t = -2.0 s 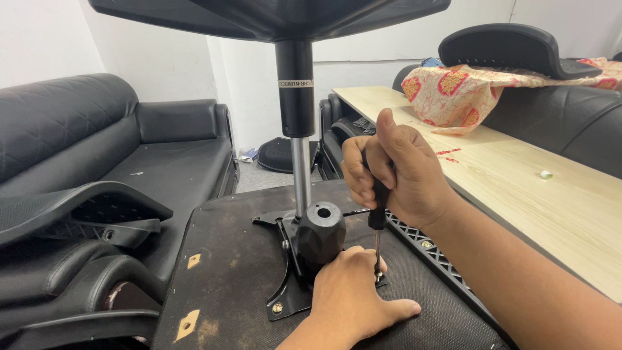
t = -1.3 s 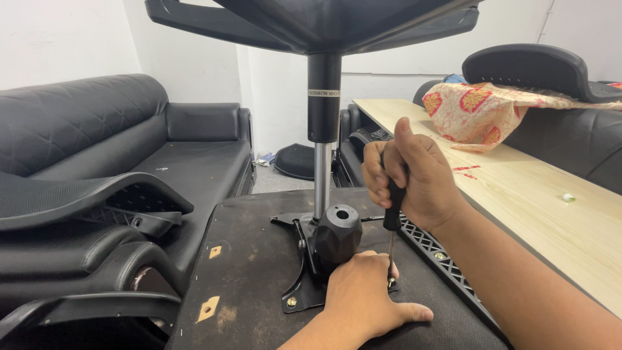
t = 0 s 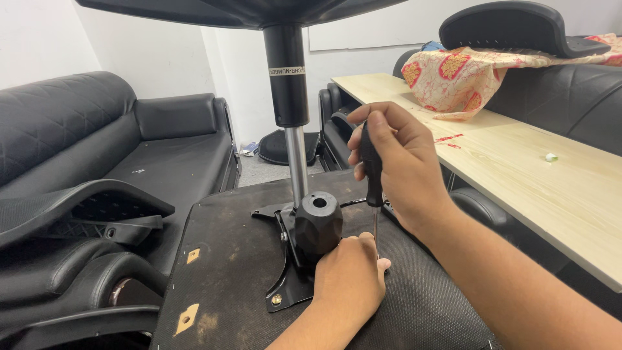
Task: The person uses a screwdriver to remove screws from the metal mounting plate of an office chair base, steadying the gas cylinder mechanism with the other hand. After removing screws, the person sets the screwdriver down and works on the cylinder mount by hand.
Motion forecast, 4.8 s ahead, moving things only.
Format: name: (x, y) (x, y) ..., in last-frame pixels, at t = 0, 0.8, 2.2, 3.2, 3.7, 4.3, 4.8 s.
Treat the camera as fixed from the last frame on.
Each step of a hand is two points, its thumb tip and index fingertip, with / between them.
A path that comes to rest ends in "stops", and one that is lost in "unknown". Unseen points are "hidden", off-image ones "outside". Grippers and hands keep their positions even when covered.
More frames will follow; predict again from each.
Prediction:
right hand: (374, 113)/(351, 124) (344, 143)/(344, 125) (375, 121)/(359, 120) (368, 132)/(355, 123) (369, 136)/(358, 125) (353, 132)/(355, 119) (355, 141)/(359, 126)

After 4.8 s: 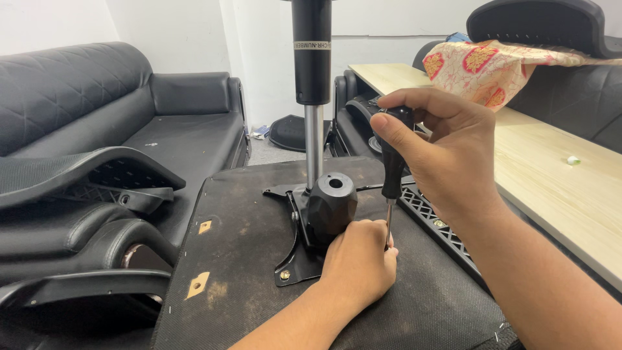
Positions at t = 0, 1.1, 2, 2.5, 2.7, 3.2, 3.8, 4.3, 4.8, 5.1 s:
right hand: (379, 122)/(384, 108) (377, 133)/(383, 107) (384, 130)/(390, 111) (393, 119)/(398, 104) (414, 121)/(402, 112) (430, 116)/(410, 105) (397, 130)/(399, 104) (388, 150)/(389, 117) (389, 154)/(393, 124) (407, 130)/(398, 106)

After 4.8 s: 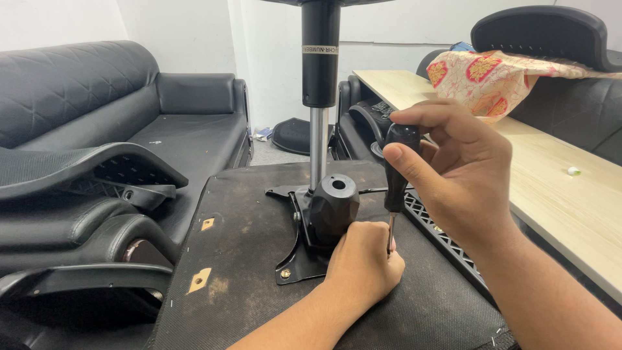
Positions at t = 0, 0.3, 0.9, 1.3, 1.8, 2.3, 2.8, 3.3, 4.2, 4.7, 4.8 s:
black-handled screwdriver: (396, 193) (398, 189) (403, 188) (405, 188) (400, 191) (395, 193) (415, 179) (396, 179) (406, 193) (411, 193) (411, 193)
left hand: (393, 251)/(385, 256) (391, 250)/(385, 255) (390, 252)/(386, 251) (390, 254)/(385, 255) (391, 253)/(383, 255) (390, 253)/(384, 254) (395, 253)/(388, 255) (396, 265)/(383, 262) stops
right hand: (394, 156)/(399, 127) (413, 133)/(404, 109) (415, 129)/(412, 105) (413, 127)/(415, 102) (398, 138)/(397, 113) (381, 153)/(386, 119) (441, 116)/(434, 90) (383, 181)/(379, 157) (396, 187)/(389, 185) (401, 186)/(397, 185) (401, 186)/(396, 184)

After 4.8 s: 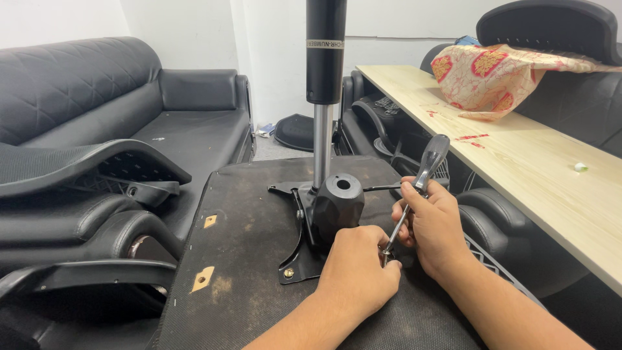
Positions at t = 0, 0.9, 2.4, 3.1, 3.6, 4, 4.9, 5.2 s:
black-handled screwdriver: (417, 191) (419, 188) (386, 209) (395, 216) (370, 223) (341, 205) (156, 260) (119, 286)
brass screw: (386, 254) (384, 253) (319, 255) (330, 266) hidden hidden (102, 311) (76, 337)
left hand: (398, 265)/(387, 255) (426, 284)/(397, 258) (322, 258)/(323, 268) (308, 248)/(316, 252) (320, 237)/(317, 268) (278, 220)/(283, 255) (25, 301)/(108, 276) outside/(75, 327)
right hand: (407, 184)/(401, 182) (408, 183)/(404, 181) (409, 174)/(400, 191) (428, 170)/(409, 192) (407, 179)/(391, 187) (384, 156)/(367, 162) (166, 237)/(173, 228) (124, 270)/(131, 258)

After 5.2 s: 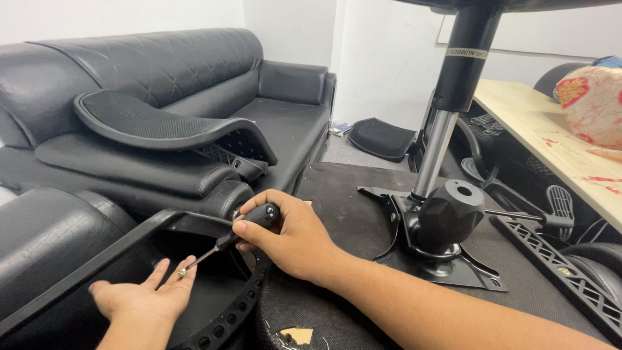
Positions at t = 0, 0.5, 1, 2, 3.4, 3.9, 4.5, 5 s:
black-handled screwdriver: (231, 238) (243, 230) (316, 200) (503, 185) (474, 165) (464, 164) (453, 156) (446, 154)
left hand: (94, 287)/(169, 267) (57, 319)/(128, 296) (239, 206)/(258, 209) (411, 154)/(433, 181) (414, 171)/(432, 194) (411, 190)/(404, 183) (410, 194)/(404, 187) (408, 196)/(402, 190)
right hand: (238, 226)/(241, 217) (253, 213)/(256, 209) (330, 202)/(329, 188) (572, 175)/(573, 176) (491, 139)/(513, 135) (475, 138)/(495, 130) (466, 121)/(475, 115) (446, 123)/(473, 134)

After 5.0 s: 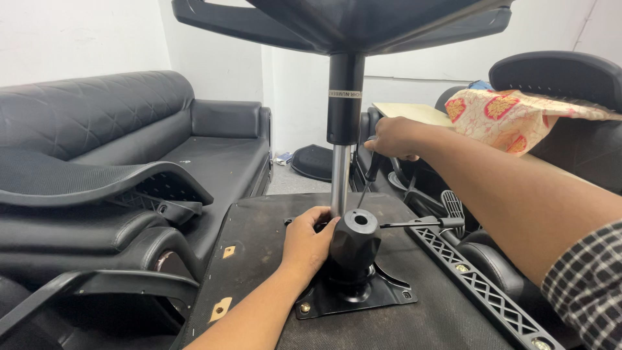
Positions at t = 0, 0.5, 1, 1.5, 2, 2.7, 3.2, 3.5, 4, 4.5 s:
black-handled screwdriver: (372, 173) (373, 170) (372, 173) (367, 173) (358, 174) (367, 173) (366, 172) (367, 173) (364, 170) (376, 173)
right hand: (367, 146)/(392, 153) (369, 147)/(375, 150) (366, 150)/(376, 155) (362, 152)/(365, 156) (356, 151)/(356, 145) (361, 146)/(373, 145) (368, 160)/(361, 158) (354, 144)/(378, 145) (363, 150)/(364, 145) (375, 146)/(396, 153)

